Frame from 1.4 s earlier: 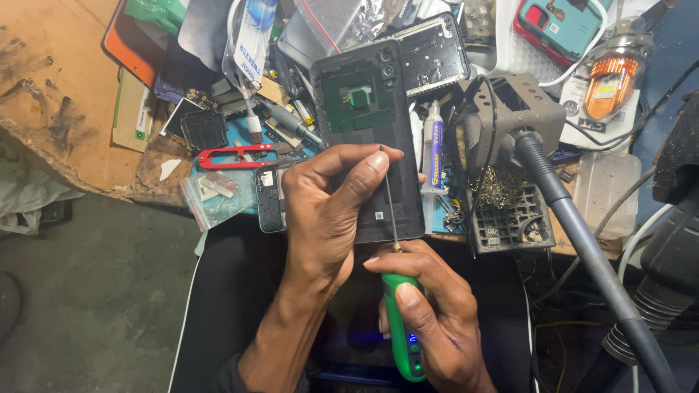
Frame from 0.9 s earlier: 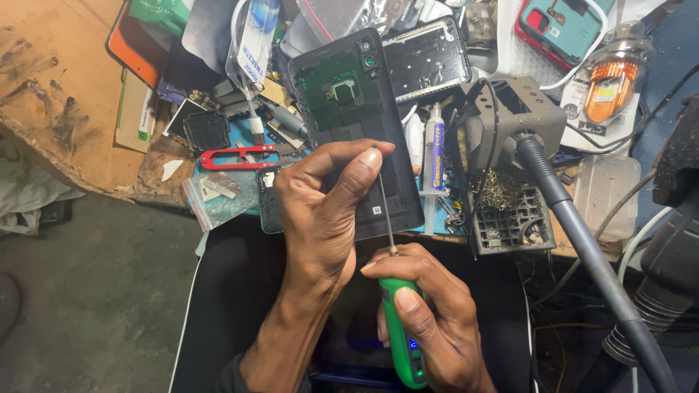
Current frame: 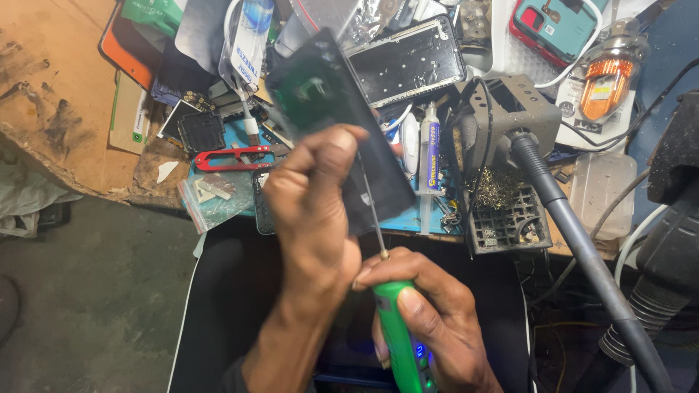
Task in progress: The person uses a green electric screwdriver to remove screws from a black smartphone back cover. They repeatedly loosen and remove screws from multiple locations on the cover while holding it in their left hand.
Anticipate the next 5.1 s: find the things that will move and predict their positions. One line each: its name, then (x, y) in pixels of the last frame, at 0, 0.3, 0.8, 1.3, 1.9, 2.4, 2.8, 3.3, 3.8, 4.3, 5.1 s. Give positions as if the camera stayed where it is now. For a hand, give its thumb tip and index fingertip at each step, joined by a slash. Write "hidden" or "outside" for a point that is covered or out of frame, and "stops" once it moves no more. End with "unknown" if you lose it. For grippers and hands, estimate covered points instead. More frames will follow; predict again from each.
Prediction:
black smartphone back cover: (340, 133) (310, 111) (341, 128) (375, 151) (315, 119) (287, 110) (292, 117) (296, 122) stops
green electric screwdriver: (396, 324) (397, 329) (417, 280) (413, 286) (406, 283) (396, 288) (393, 297) (393, 298) (395, 300) (394, 302) (393, 307)
left hand: (343, 131)/(362, 132) (289, 120)/(326, 123) (337, 143)/(349, 174) (235, 141)/(195, 65) (291, 119)/(297, 112) (277, 126)/(266, 99) (274, 129)/(283, 108) (277, 133)/(267, 106) (273, 135)/(269, 113) (275, 133)/(268, 113) (277, 132)/(278, 117)
right hand: (410, 294)/(365, 284) (413, 305)/(370, 288) (418, 246)/(401, 224) (408, 235)/(390, 219) (408, 242)/(383, 231) (400, 264)/(370, 221) (389, 270)/(359, 248) (389, 267)/(361, 248) (389, 268)/(362, 249) (390, 271)/(362, 251) (387, 275)/(358, 257)

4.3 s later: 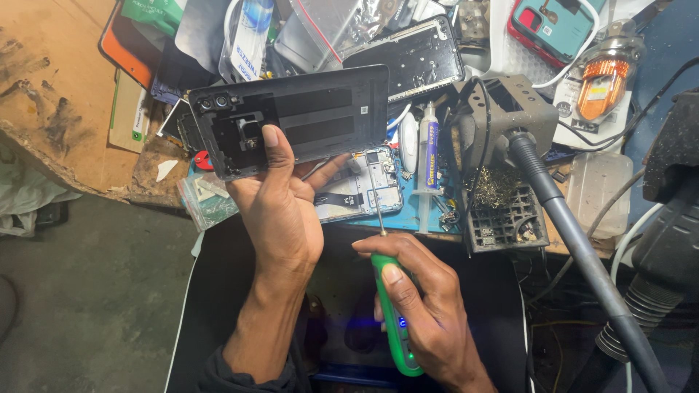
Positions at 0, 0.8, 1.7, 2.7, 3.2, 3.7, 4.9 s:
black smartphone back cover: (292, 120) (295, 121) (302, 121) (313, 124) (305, 123) (307, 122) (311, 122)
green electric screwdriver: (392, 300) (390, 305) (387, 308) stops
left hand: (274, 131)/(267, 112) (276, 131)/(277, 116) (280, 132)/(281, 114) (290, 136)/(288, 118) (286, 136)/(281, 117) (285, 133)/(285, 115) (294, 132)/(290, 115)
right hand: (388, 269)/(360, 250) (384, 273)/(356, 255) (378, 277)/(353, 256) (368, 280)/(345, 262) stops

